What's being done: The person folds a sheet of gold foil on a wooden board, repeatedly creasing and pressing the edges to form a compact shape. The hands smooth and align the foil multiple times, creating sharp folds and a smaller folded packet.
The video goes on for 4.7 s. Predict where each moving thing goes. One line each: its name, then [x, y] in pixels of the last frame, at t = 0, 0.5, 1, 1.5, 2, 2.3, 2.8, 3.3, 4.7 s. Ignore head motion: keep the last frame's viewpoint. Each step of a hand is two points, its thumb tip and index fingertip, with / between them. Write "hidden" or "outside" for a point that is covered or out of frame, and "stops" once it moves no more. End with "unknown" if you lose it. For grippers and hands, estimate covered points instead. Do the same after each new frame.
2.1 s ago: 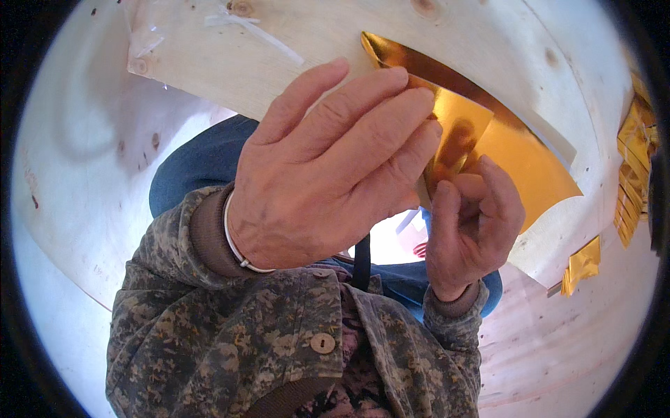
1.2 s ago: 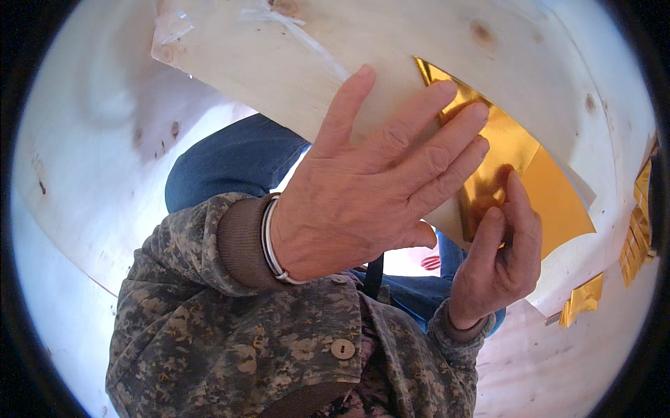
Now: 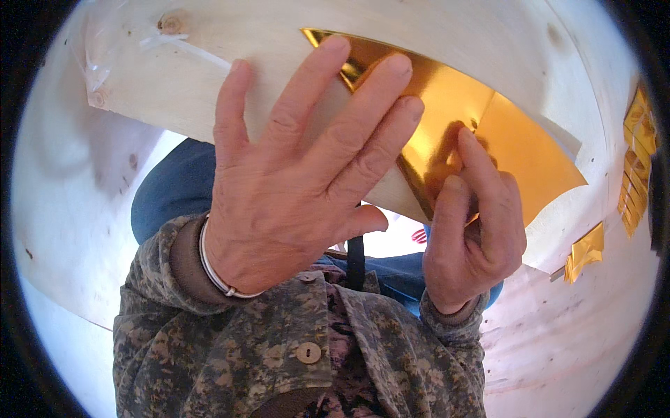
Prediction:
left hand: [396, 217]/[391, 103] [392, 216]/[389, 102] [397, 212]/[391, 101] [374, 215]/[406, 104] [378, 213]/[407, 102] [400, 215]/[395, 100] [381, 214]/[402, 101] [378, 212]/[398, 98] [372, 159]/[410, 78]
right hand: [450, 176]/[464, 129] [446, 178]/[463, 129] [452, 173]/[463, 130] [461, 175]/[466, 129] [462, 175]/[467, 129] [454, 177]/[463, 128] [460, 176]/[465, 130] [456, 172]/[463, 127] [462, 157]/[458, 122]

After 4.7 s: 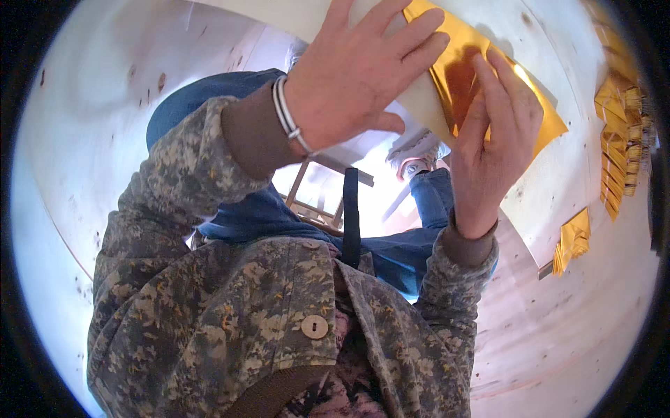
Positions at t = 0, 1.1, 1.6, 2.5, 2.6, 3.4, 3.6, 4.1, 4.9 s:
gold foil sheet: [471, 63] [467, 69] [471, 84] [467, 76] [466, 70] [467, 63] [467, 62] [467, 72] [444, 108]
left hand: [408, 100]/[450, 34] [388, 74]/[434, 26] [398, 95]/[456, 60] [382, 100]/[454, 97] [381, 100]/[456, 98] [399, 62]/outside [403, 62]/outside [418, 109]/[452, 60] [410, 76]/[403, 85]
right hand: [479, 93]/[477, 64] [476, 79]/[471, 46] [468, 87]/[471, 45] [474, 76]/[472, 41] [471, 76]/[473, 41] [434, 90]/[473, 43] [432, 88]/[472, 42] [455, 80]/[472, 44] [479, 111]/[489, 84]

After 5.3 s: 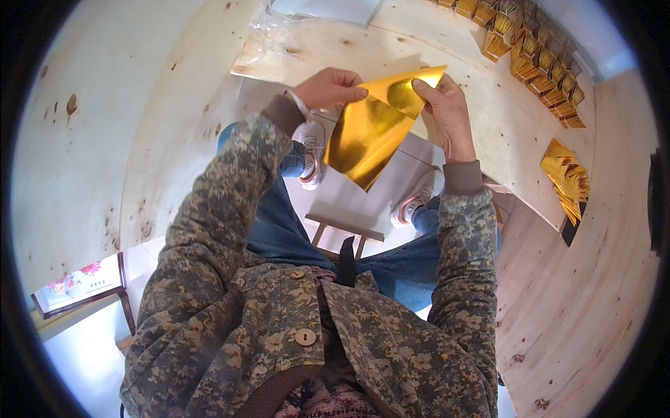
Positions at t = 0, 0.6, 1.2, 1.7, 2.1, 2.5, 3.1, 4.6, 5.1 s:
gold foil sheet: [379, 120] [401, 98] [405, 87] [396, 83] [395, 83] [394, 85] [385, 88] [384, 78] [385, 79]
left hand: [365, 95]/[359, 100] [419, 81]/[409, 75] [378, 85]/[389, 52] [346, 116]/[370, 66] [351, 118]/[369, 58] [352, 114]/[368, 56] [350, 101]/[351, 91] [361, 83]/[356, 72] [366, 75]/[362, 66]
right hand: [415, 77]/[416, 72] [464, 92]/[468, 83] [422, 96]/[428, 83] [408, 110]/[418, 90] [413, 114]/[419, 92] [411, 116]/[417, 91] [407, 118]/[413, 93] [392, 82]/[393, 82] [397, 79]/[398, 81]

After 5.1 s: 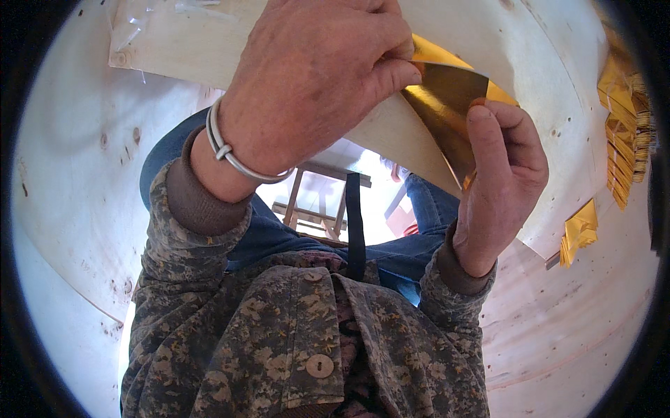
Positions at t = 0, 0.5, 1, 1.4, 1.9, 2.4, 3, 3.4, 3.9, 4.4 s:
gold foil sheet: [452, 102] [450, 94] [460, 102] [464, 104] stops
left hand: [407, 69]/[404, 52] [369, 118]/[401, 88] [391, 149]/[419, 87] [401, 158]/[426, 91] [400, 162]/[423, 92] [408, 166]/[423, 88] [413, 166]/[429, 93] [415, 170]/[428, 95] [410, 170]/[425, 91] [414, 173]/[424, 88]
right hand: [476, 109]/[474, 110] [470, 104]/[468, 111] [479, 107]/[478, 120] [483, 117]/[482, 131] [487, 113]/[483, 130] [488, 110]/[484, 128] [487, 120]/[488, 139] [487, 118]/[488, 138] [488, 111]/[486, 129] [489, 107]/[485, 124]

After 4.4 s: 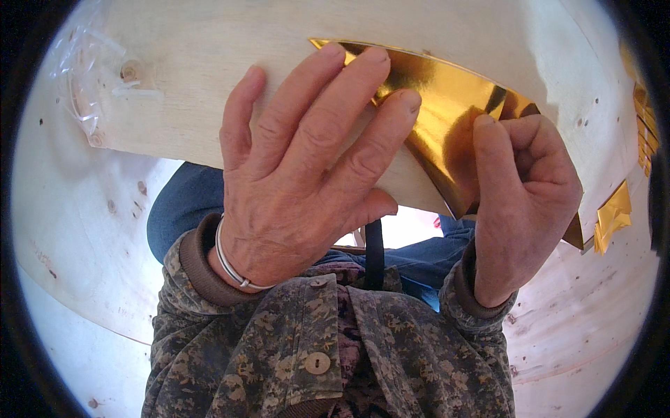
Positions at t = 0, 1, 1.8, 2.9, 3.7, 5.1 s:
gold foil sheet: [452, 110] [450, 111] [449, 108] [449, 109] [455, 109] [490, 139]
right hand: [485, 108]/[484, 130] [484, 108]/[483, 130] [482, 108]/[481, 129] [484, 107]/[480, 130] [487, 108]/[484, 133] [321, 177]/[402, 114]

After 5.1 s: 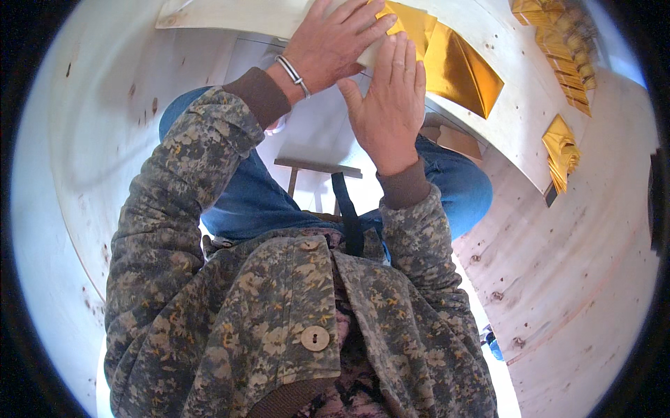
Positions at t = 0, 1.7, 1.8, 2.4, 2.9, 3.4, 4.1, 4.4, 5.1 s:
gold foil sheet: [438, 54] [440, 51] [441, 50] [434, 56] [424, 62] [427, 59] [430, 59] [429, 60] [432, 69]
left hand: [357, 60]/[392, 17] [407, 56]/[409, 15] [411, 61]/[417, 23] [410, 93]/[416, 33] [423, 106]/[403, 40] [432, 93]/[411, 32] [408, 80]/[426, 32] [408, 80]/[426, 31] [434, 61]/[442, 6]
right hand: [336, 80]/[390, 36] [381, 99]/[400, 58] [381, 99]/[399, 59] [393, 105]/[395, 70] [384, 116]/[388, 91] [383, 115]/[388, 92] [492, 93]/[493, 86] [463, 99]/[475, 87] [487, 98]/[497, 96]

